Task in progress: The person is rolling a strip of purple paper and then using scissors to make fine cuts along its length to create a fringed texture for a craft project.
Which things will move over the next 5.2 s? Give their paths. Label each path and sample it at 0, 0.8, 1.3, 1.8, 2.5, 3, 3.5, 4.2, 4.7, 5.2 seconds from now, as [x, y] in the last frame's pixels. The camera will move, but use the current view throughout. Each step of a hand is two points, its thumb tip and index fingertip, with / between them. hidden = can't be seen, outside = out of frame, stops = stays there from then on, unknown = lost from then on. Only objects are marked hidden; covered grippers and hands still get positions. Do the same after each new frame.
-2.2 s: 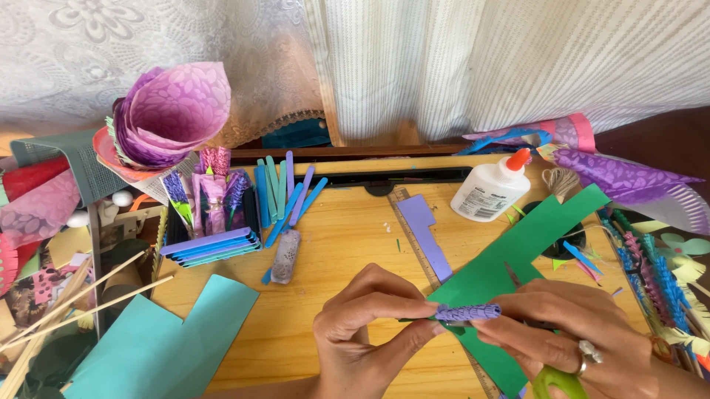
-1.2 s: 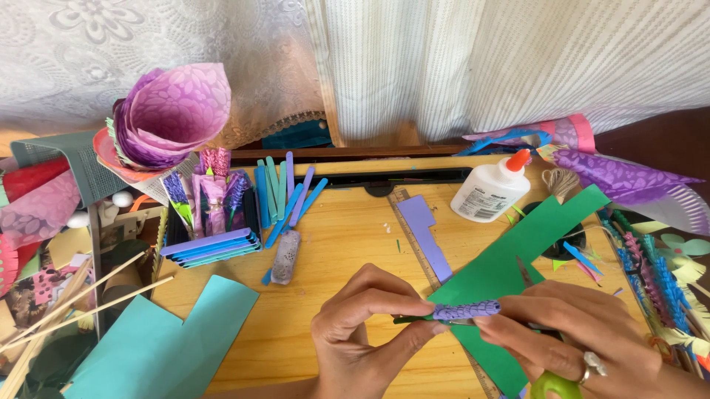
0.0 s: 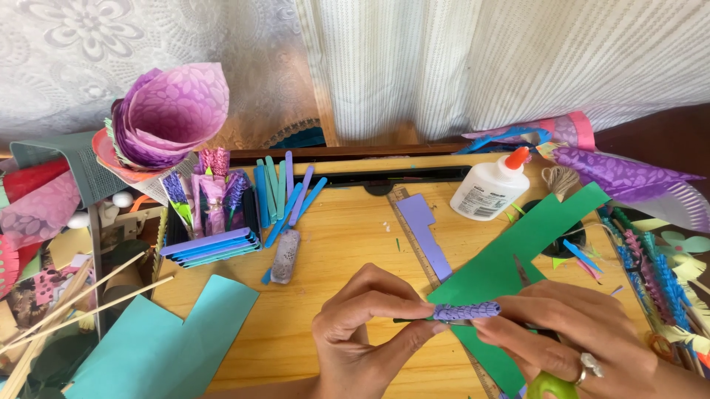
right hand: [487, 345]/[483, 311] [491, 346]/[472, 317] [500, 346]/[476, 314] [481, 334]/[476, 317] [468, 324]/[478, 315] [481, 332]/[484, 315] [476, 343]/[473, 319] [490, 341]/[482, 314] [500, 351]/[483, 317] [507, 359]/[482, 323]

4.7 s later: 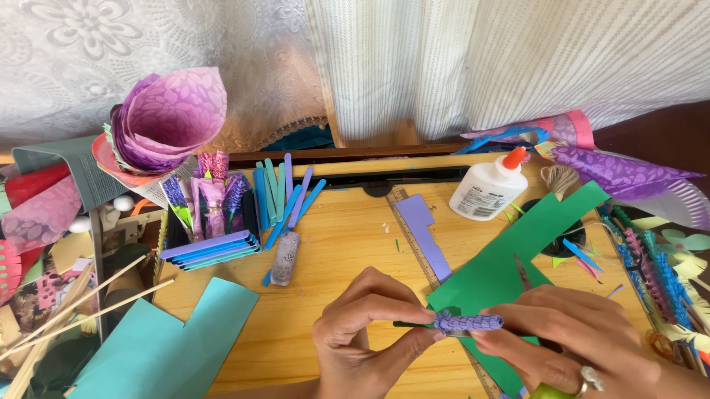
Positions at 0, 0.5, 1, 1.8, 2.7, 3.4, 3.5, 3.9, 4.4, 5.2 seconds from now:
purple paper flower with green stem: [458, 324] [455, 321] [452, 308] [451, 308] [452, 311] [451, 313] [451, 312] [453, 317] stops
right hand: [497, 351]/[479, 318] [503, 360]/[478, 324] [461, 343]/[473, 330] [483, 325]/[484, 306] [487, 345]/[475, 314] [478, 324]/[481, 309] [479, 324]/[480, 309] [472, 329]/[475, 314] [485, 346]/[474, 318] [470, 335]/[479, 317]

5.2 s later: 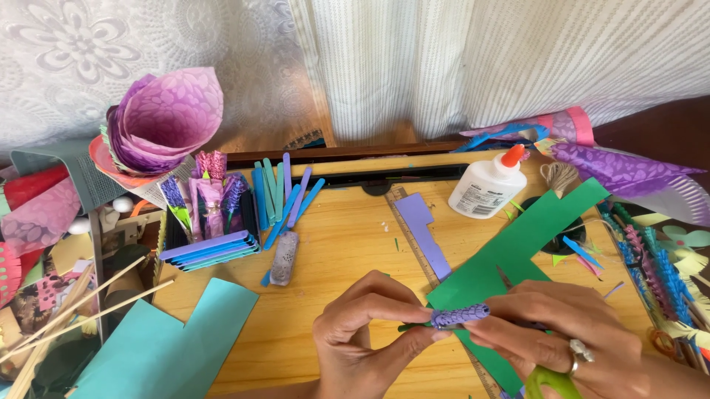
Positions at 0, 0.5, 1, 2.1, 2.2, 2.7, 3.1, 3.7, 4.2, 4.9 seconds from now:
purple paper flower with green stem: [453, 317] [451, 316] [454, 318] [456, 328] [455, 327] [456, 325] [431, 274] [427, 251] [435, 255] [459, 279]
scissors with lime green handles: [530, 335] [533, 343] [541, 344] [538, 350] [543, 356] [539, 351] [546, 328] [554, 328] stops
left hand: [451, 333]/[428, 316] [445, 331]/[426, 315] [447, 331]/[428, 314] [445, 336]/[430, 319] [451, 338]/[430, 321] [451, 341]/[433, 321] [436, 309]/[417, 292] [419, 288]/[419, 268] [417, 288]/[425, 287] [441, 321]/[448, 294]
right hand: [468, 334]/[476, 316] [469, 343]/[467, 318] [497, 355]/[477, 321] [466, 337]/[493, 327] [484, 359]/[478, 340] [469, 337]/[481, 330] [492, 330]/[498, 308] [509, 299]/[493, 274] [497, 284]/[493, 277] [493, 295]/[488, 283]

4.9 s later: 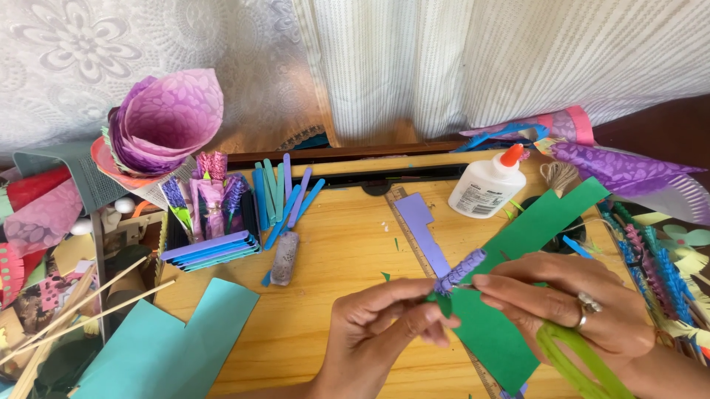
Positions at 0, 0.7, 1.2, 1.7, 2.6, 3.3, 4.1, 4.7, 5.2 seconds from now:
purple paper flower with green stem: [456, 275] [426, 251] [445, 284] [447, 289] [448, 288] [451, 292] stops
scissors with lime green handles: [549, 324] [550, 327] [553, 330] [547, 327] [535, 320] [540, 323] [535, 322] [539, 324] [533, 322]
left hand: [438, 316]/[446, 290] [418, 297]/[424, 280] [439, 323]/[434, 305] [444, 324]/[441, 309] [445, 323]/[438, 311] [447, 326]/[437, 311] [447, 324]/[436, 312] [447, 323]/[429, 315] [448, 325]/[435, 313]
right hand: [489, 291]/[484, 278] [489, 287]/[484, 282] [489, 305]/[484, 294] [486, 304]/[476, 290] [487, 305]/[474, 297] [483, 306]/[481, 294] [505, 344]/[480, 305] [489, 309]/[481, 297] [542, 360]/[475, 307]

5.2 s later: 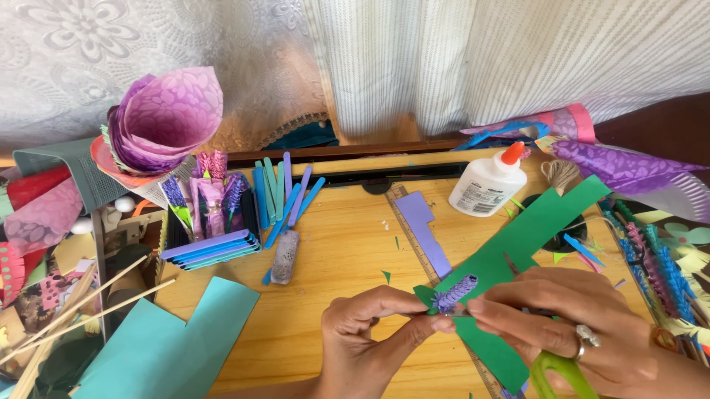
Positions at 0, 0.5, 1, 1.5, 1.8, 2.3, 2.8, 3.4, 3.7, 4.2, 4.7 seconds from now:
right hand: [546, 362]/[478, 308] [489, 317]/[488, 302] [496, 314]/[487, 293] [483, 310]/[483, 293] [479, 318]/[482, 297] [521, 328]/[474, 300] [486, 316]/[481, 292] [525, 346]/[478, 309] [528, 359]/[481, 309] [491, 313]/[488, 295] [521, 337]/[480, 308]

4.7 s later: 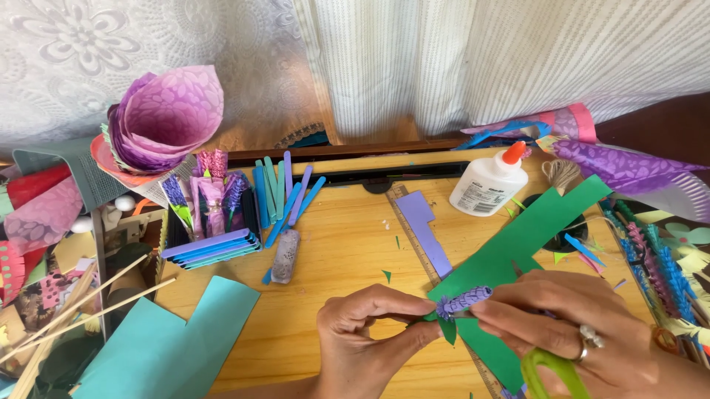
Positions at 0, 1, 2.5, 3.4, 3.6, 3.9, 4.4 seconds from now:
purple paper flower with green stem: [458, 303] [460, 294] [494, 323] [496, 325] [495, 324] [483, 309] [484, 315]
scissors with lime green handles: [536, 327] [574, 323] [571, 298] [572, 306] [570, 302] [571, 287] [572, 291]
left hand: [444, 328]/[429, 308] [455, 335]/[436, 311] [462, 352]/[464, 339] [460, 354]/[465, 338] [460, 352]/[460, 339] [463, 346]/[455, 336] [466, 346]/[481, 332]
right hand: [522, 337]/[482, 308] [523, 311]/[499, 288] [490, 329]/[490, 318] [490, 331]/[492, 320] [488, 331]/[490, 320] [506, 325]/[478, 291] [493, 316]/[480, 303]

